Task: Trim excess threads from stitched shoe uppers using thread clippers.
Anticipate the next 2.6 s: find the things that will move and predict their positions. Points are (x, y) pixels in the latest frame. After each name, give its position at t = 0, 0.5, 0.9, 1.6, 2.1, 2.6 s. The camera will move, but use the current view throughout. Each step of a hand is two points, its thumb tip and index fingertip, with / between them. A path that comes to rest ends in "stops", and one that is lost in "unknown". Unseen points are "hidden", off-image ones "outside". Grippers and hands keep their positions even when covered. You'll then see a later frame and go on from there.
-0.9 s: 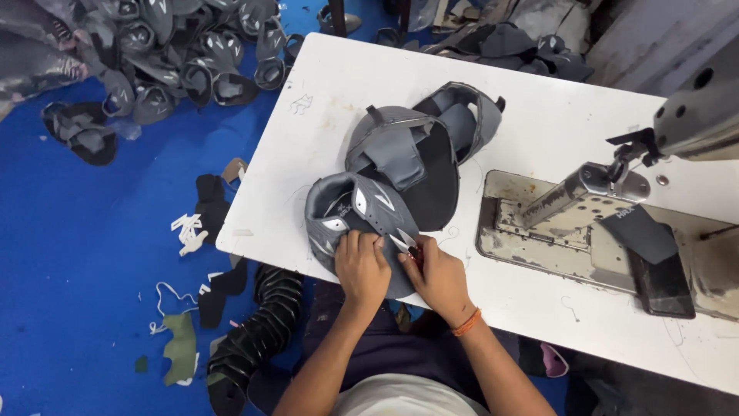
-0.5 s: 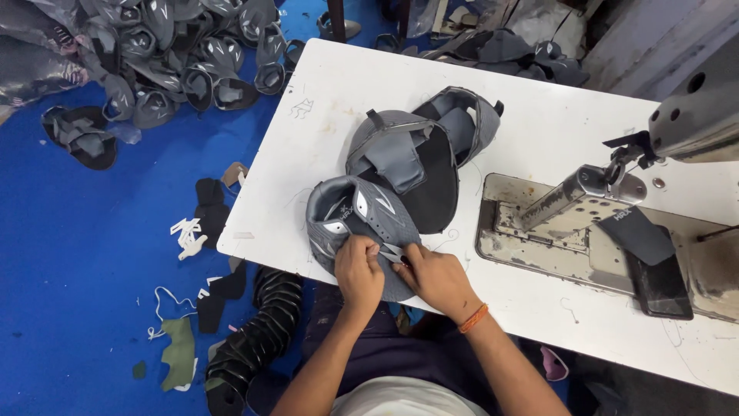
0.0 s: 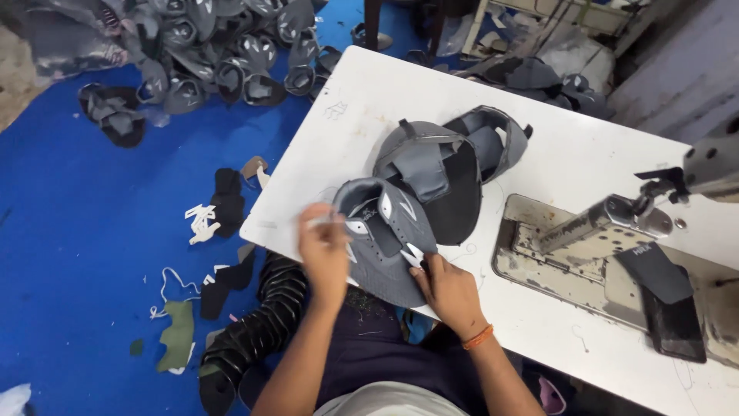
grey shoe upper with white logos: (383, 240) (392, 236) (387, 238) (394, 247) (392, 251) (396, 254)
red-handled thread clippers: (417, 260) (428, 249) (410, 237) (422, 256) (423, 257) (452, 267)
left hand: (346, 221)/(340, 210) (390, 231)/(388, 230) (391, 239)/(388, 239) (370, 199)/(357, 183) (245, 219)/(239, 216) (361, 261)/(358, 251)
right hand: (413, 270)/(428, 259) (423, 258)/(438, 247) (408, 246)/(422, 241) (413, 264)/(429, 249) (415, 265)/(431, 250) (438, 261)/(445, 249)

